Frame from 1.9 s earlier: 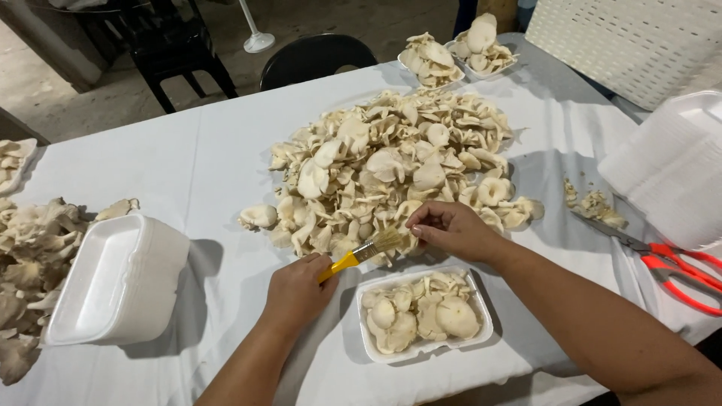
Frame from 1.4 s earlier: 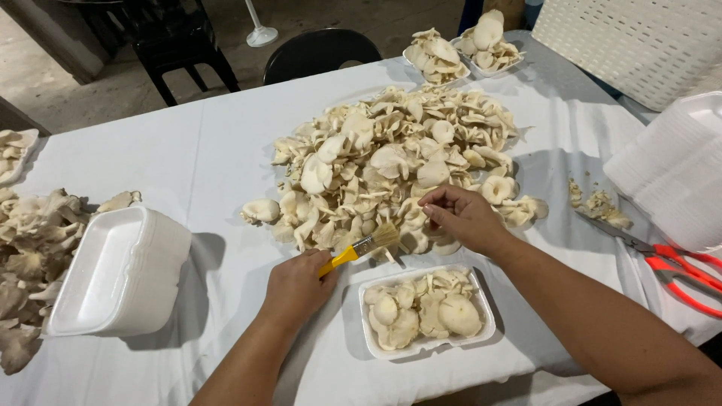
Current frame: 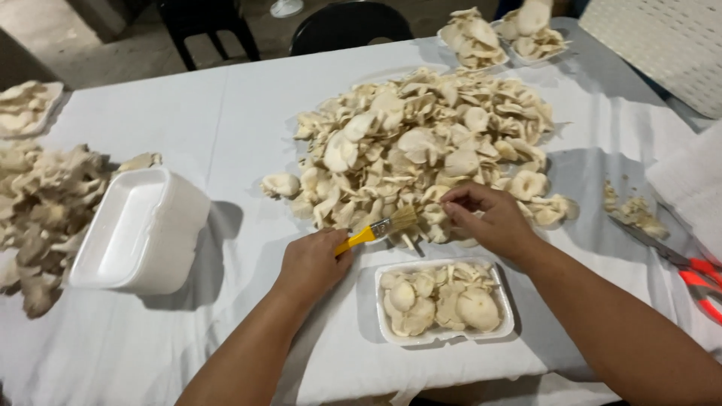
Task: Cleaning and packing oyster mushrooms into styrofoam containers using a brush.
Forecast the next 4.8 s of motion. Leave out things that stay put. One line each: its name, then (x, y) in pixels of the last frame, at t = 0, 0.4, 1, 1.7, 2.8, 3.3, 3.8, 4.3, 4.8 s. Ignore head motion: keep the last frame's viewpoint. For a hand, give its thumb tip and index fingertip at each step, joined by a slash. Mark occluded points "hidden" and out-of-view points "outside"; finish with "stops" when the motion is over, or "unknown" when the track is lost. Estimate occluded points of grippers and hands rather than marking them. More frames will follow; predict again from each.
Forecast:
yellow-handled brush: (371, 231) (370, 229) (378, 236) (376, 237) (376, 235) (378, 242) (382, 246) stops
small cream oyster mushroom: (433, 212) (436, 213) (428, 220) (467, 233) (476, 281) hidden hidden hidden hidden
small pale oyster mushroom: hidden hidden hidden hidden hidden hidden hidden (373, 144) (402, 143)
right hand: (446, 208)/(444, 200) (442, 208)/(441, 200) (439, 217)/(435, 212) (482, 241)/(485, 231) (494, 295)/(481, 280) (497, 267)/(495, 253) (403, 176)/(405, 168) (373, 155)/(372, 136) (399, 155)/(405, 151)

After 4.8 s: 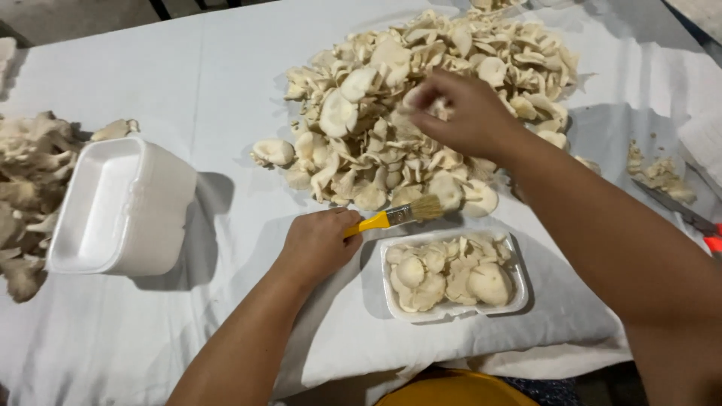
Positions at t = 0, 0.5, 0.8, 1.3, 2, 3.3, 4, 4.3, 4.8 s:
small pale oyster mushroom: (412, 101) (445, 188) (445, 188) (440, 190) (441, 188) (445, 184) (444, 203) stops
right hand: (408, 116)/(415, 111) (455, 192)/(452, 178) (455, 186)/(446, 173) (452, 196)/(441, 182) (456, 194)/(444, 182) (459, 181)/(456, 171) (450, 199)/(452, 191) stops

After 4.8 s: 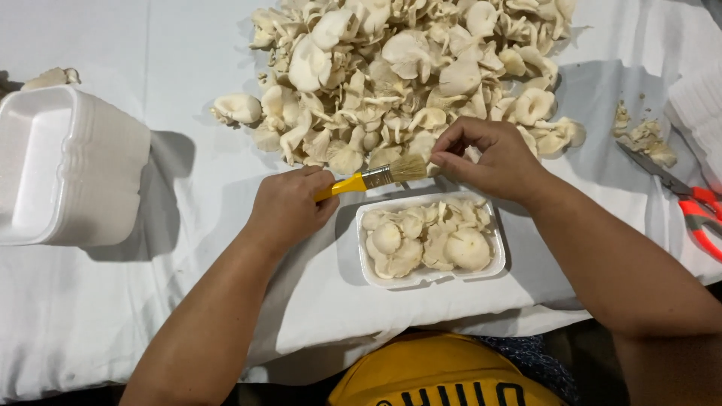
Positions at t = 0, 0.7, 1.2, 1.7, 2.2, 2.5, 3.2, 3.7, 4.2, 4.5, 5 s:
yellow-handled brush: (364, 180) (356, 174) (364, 181) (349, 166) (352, 168) (349, 166) (328, 145) (337, 149) (340, 152) stops
small pale oyster mushroom: (428, 167) (426, 149) (422, 167) (435, 165) (447, 213) stops
left hand: (332, 193)/(327, 192) (323, 195)/(322, 191) (329, 197)/(327, 194) (318, 189)/(317, 184) (319, 191)/(319, 187) (318, 191)/(318, 185) (308, 175)/(304, 175) (312, 179)/(309, 176) stops
right hand: (431, 160)/(437, 153) (435, 149)/(438, 139) (429, 164)/(427, 160) (448, 175)/(449, 166) (462, 227)/(462, 218) (465, 229)/(465, 219) (438, 142)/(437, 126) (411, 159)/(417, 156) (411, 166)/(409, 142) (450, 126)/(442, 116) (427, 156)/(420, 145)

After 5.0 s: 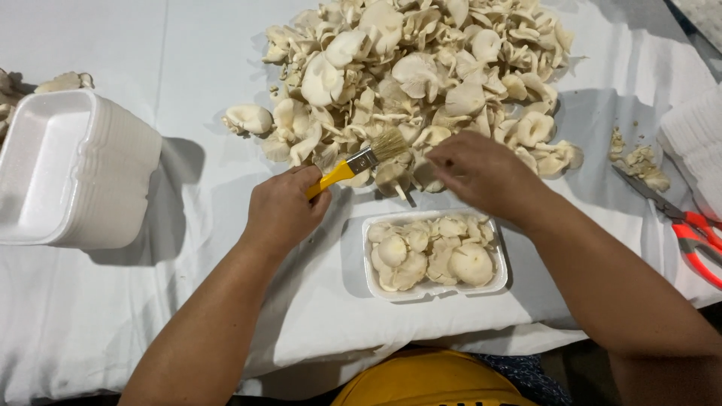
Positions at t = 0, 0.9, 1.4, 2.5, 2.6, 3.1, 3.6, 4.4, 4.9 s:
yellow-handled brush: (350, 167) (360, 184) (357, 178) (358, 176) (360, 178) (363, 180) (353, 172) (362, 180) (358, 176)
left hand: (324, 192)/(319, 188) (330, 206)/(327, 193) (335, 197)/(328, 194) (333, 196)/(327, 192) (334, 198)/(328, 195) (337, 199)/(331, 197) (329, 194)/(324, 190) (337, 199)/(332, 196) (331, 199)/(328, 193)
right hand: (434, 172)/(427, 161) (443, 173)/(441, 157) (447, 166)/(439, 158) (441, 176)/(439, 169) (439, 180)/(436, 171) (434, 182)/(430, 174) (447, 168)/(443, 158) (441, 176)/(435, 167) (445, 171)/(440, 161)

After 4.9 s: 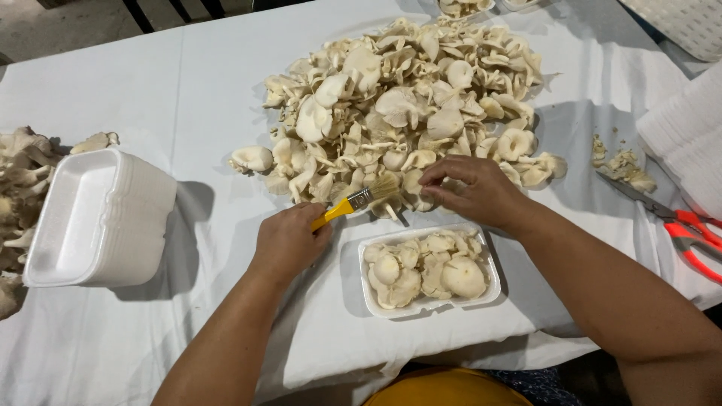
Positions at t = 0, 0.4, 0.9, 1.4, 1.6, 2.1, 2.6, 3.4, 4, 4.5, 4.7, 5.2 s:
small beige oyster mushroom: (413, 182) (408, 197) (412, 186) (414, 181) (413, 183) (411, 196) (411, 196) (410, 193) (420, 180) (431, 251) (411, 250) (413, 241)
right hand: (426, 193)/(421, 184) (425, 201)/(416, 196) (426, 195)/(420, 188) (428, 188)/(422, 179) (426, 189)/(421, 180) (424, 196)/(419, 190) (424, 195)/(420, 189) (421, 196)/(415, 190) (432, 188)/(430, 184) (443, 250)/(435, 245) (427, 249)/(418, 243) (422, 232)/(416, 232)

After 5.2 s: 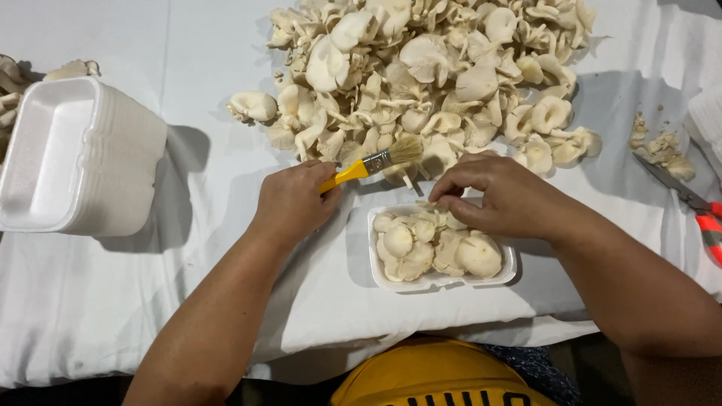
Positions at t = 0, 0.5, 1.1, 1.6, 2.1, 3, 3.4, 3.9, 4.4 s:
yellow-handled brush: (364, 167) (363, 163) (358, 176) (361, 175) (364, 172) (370, 172) (369, 174) (365, 171) (379, 178)
broad cream oyster mushroom: hidden hidden hidden hidden (364, 90) (476, 125) (466, 122) (451, 140) (439, 156)
left hand: (333, 189)/(332, 186) (331, 187)/(330, 183) (335, 194)/(322, 197) (338, 195)/(327, 194) (338, 193)/(329, 196) (346, 195)/(335, 191) (349, 193)/(338, 194) (347, 191)/(337, 192) (355, 197)/(347, 197)
right hand: (445, 203)/(437, 202) (440, 207)/(435, 218) (479, 119)/(471, 130) (438, 123)/(442, 121) (357, 93)/(367, 85) (499, 95)/(485, 110) (489, 126)/(482, 116) (476, 137)/(459, 140) (461, 147)/(448, 141)

